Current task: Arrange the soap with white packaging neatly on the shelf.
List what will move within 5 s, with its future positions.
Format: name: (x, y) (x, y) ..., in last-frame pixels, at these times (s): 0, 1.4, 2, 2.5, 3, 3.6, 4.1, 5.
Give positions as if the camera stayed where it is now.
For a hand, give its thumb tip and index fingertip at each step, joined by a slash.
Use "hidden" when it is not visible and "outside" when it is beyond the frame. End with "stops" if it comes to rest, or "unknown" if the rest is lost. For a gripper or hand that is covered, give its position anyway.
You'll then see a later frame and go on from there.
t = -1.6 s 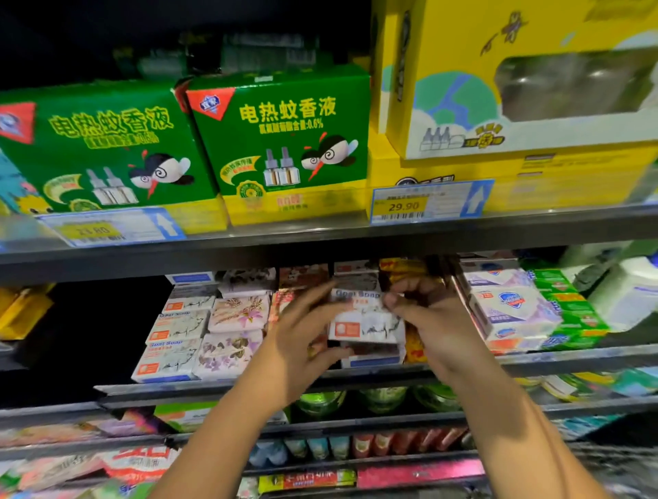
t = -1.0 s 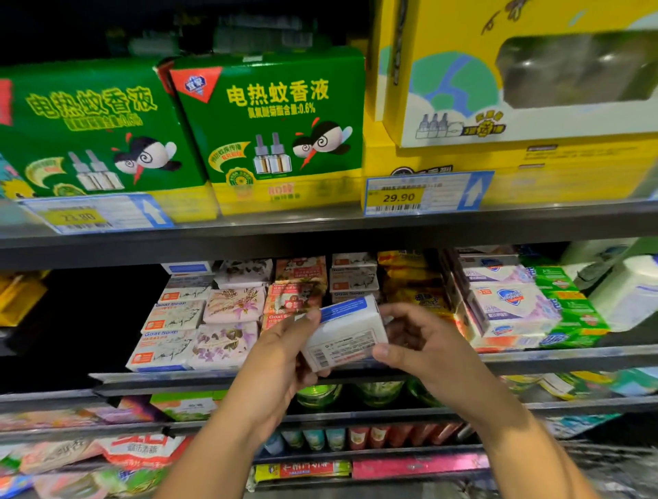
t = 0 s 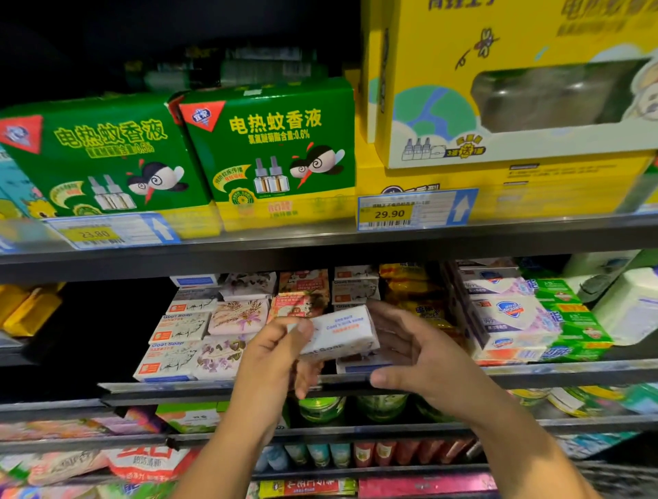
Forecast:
white Goat Soap box: (337, 333) (345, 352) (347, 346) (347, 360) (351, 337) (245, 325) (176, 287) (165, 295)
left hand: (315, 322)/(317, 332) (365, 373)/(343, 330) (344, 378)/(328, 334) (328, 332)/(334, 342) (340, 366)/(337, 319) (258, 351)/(246, 298) (188, 311)/(184, 291) (215, 311)/(214, 304)
right hand: (368, 378)/(365, 312) (355, 391)/(358, 351) (356, 366)/(363, 306) (365, 332)/(360, 347) (376, 327)/(363, 307) (286, 314)/(271, 296) (223, 329)/(241, 288) (276, 326)/(288, 303)

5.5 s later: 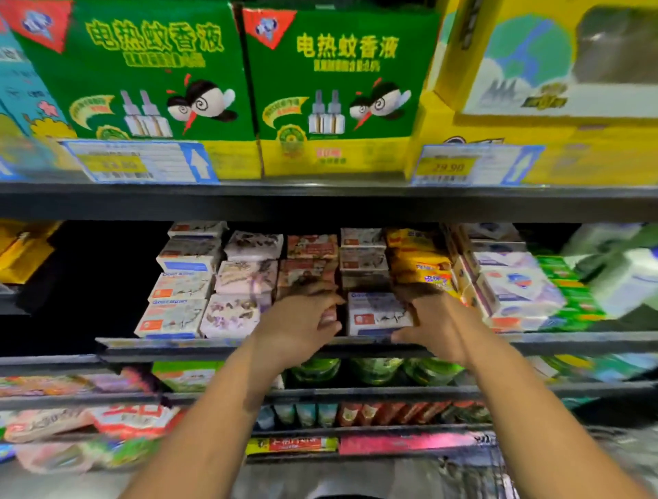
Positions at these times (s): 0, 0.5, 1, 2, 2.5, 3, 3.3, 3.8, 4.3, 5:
white Goat Soap box: (378, 313) (383, 314) (385, 326) (373, 312) (368, 307) (369, 301) (358, 304) (365, 300) (376, 310) (372, 321)
left hand: (343, 319)/(346, 292) (363, 344)/(362, 296) (384, 352)/(344, 297) (344, 325)/(338, 303) (336, 283)/(340, 294) (366, 321)/(352, 291) (343, 295)/(334, 297) (366, 319)/(339, 283) (371, 334)/(342, 291) (358, 303)/(349, 304)
right hand: (391, 334)/(392, 288) (387, 339)/(391, 293) (392, 346)/(385, 313) (417, 288)/(381, 306) (394, 325)/(385, 279) (401, 292)/(383, 290) (379, 329)/(374, 293) (373, 328)/(374, 296) (388, 332)/(391, 298) (382, 292)/(375, 300)

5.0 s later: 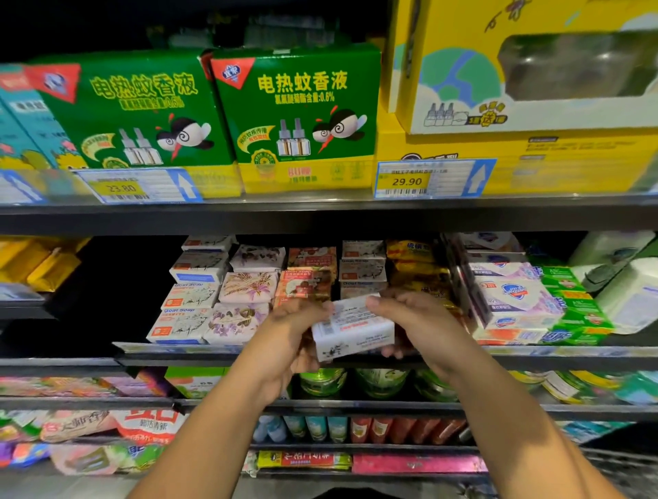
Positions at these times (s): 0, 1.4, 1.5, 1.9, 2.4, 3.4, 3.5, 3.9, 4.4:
white Goat Soap box: (352, 328) (431, 320) (466, 335) (634, 439) outside outside stops
left hand: (339, 310)/(334, 312) (366, 334)/(379, 287) (373, 331)/(387, 298) (592, 454)/(629, 413) outside outside outside outside outside
right hand: (365, 300)/(360, 308) (428, 347)/(452, 305) (468, 361)/(492, 319) (628, 469)/(656, 424) outside outside outside outside outside

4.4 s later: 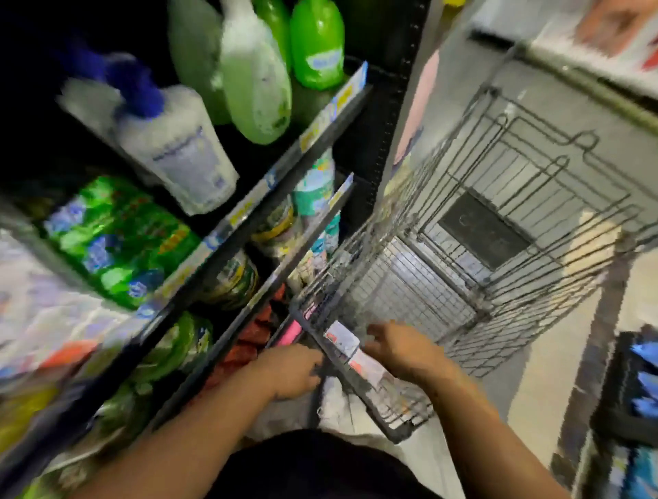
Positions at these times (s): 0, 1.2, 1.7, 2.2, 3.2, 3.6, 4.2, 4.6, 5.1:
left hand: (319, 376)/(314, 372) outside outside outside outside outside outside outside unknown
right hand: (360, 346)/(372, 342) outside outside outside outside outside outside outside unknown

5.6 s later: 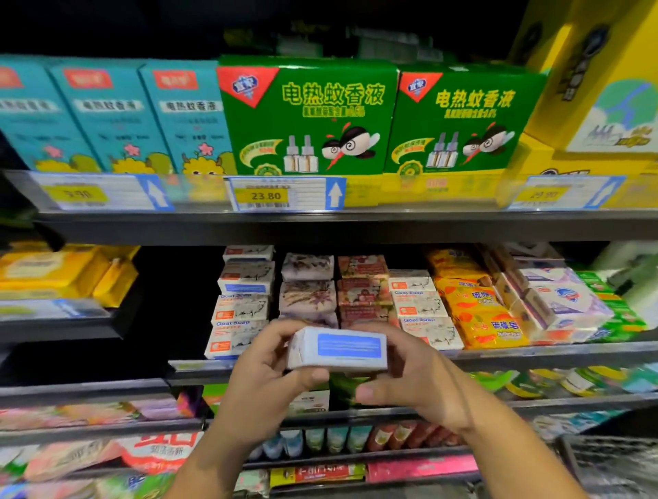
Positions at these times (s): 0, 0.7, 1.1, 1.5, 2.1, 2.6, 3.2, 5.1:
white Goat Soap box: (337, 349) (342, 361) (345, 372) (341, 358) (335, 321) (331, 334) (276, 321) (243, 304)
left hand: (331, 374)/(321, 333) (335, 401)/(315, 340) (343, 394)/(329, 354) (335, 347)/(313, 336) (321, 342)/(313, 300) (326, 362)/(316, 300) (282, 351)/(269, 297) (405, 305)/(385, 266)
right hand: (349, 392)/(343, 338) (357, 380)/(360, 340) (368, 400)/(363, 347) (361, 349)/(358, 327) (357, 332)/(358, 297) (347, 331)/(343, 311) (311, 340)/(307, 300) (420, 314)/(406, 272)

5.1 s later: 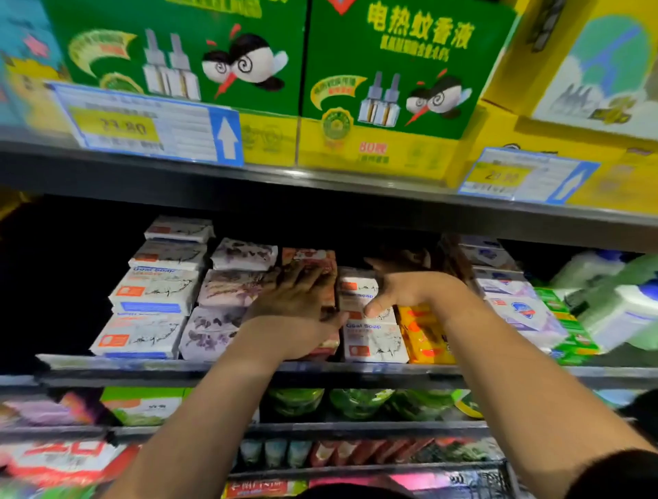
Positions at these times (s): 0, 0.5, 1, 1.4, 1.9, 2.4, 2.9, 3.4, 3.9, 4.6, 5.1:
white Goat Soap box: (359, 286) (357, 283) (366, 288) (285, 349) (186, 353) (189, 362) (166, 338) (179, 312) (205, 320) (219, 313) (243, 346)
left hand: (347, 308)/(331, 262) (344, 307)/(330, 264) (338, 338)/(340, 258) (283, 384)/(296, 341) (216, 358)/(214, 315) (215, 362)/(222, 309) (199, 337)/(208, 282) (214, 337)/(207, 286) (265, 361)/(253, 305) (236, 352)/(226, 297) (250, 305)/(253, 316)
right hand: (366, 320)/(359, 272) (370, 287)/(366, 265) (376, 278)/(394, 286) (315, 326)/(318, 334) (244, 388)/(254, 340) (261, 328)/(250, 334) (240, 331)/(241, 305) (273, 297)/(247, 319) (227, 388)/(239, 329) (277, 358)/(296, 288) (290, 317)/(283, 341)

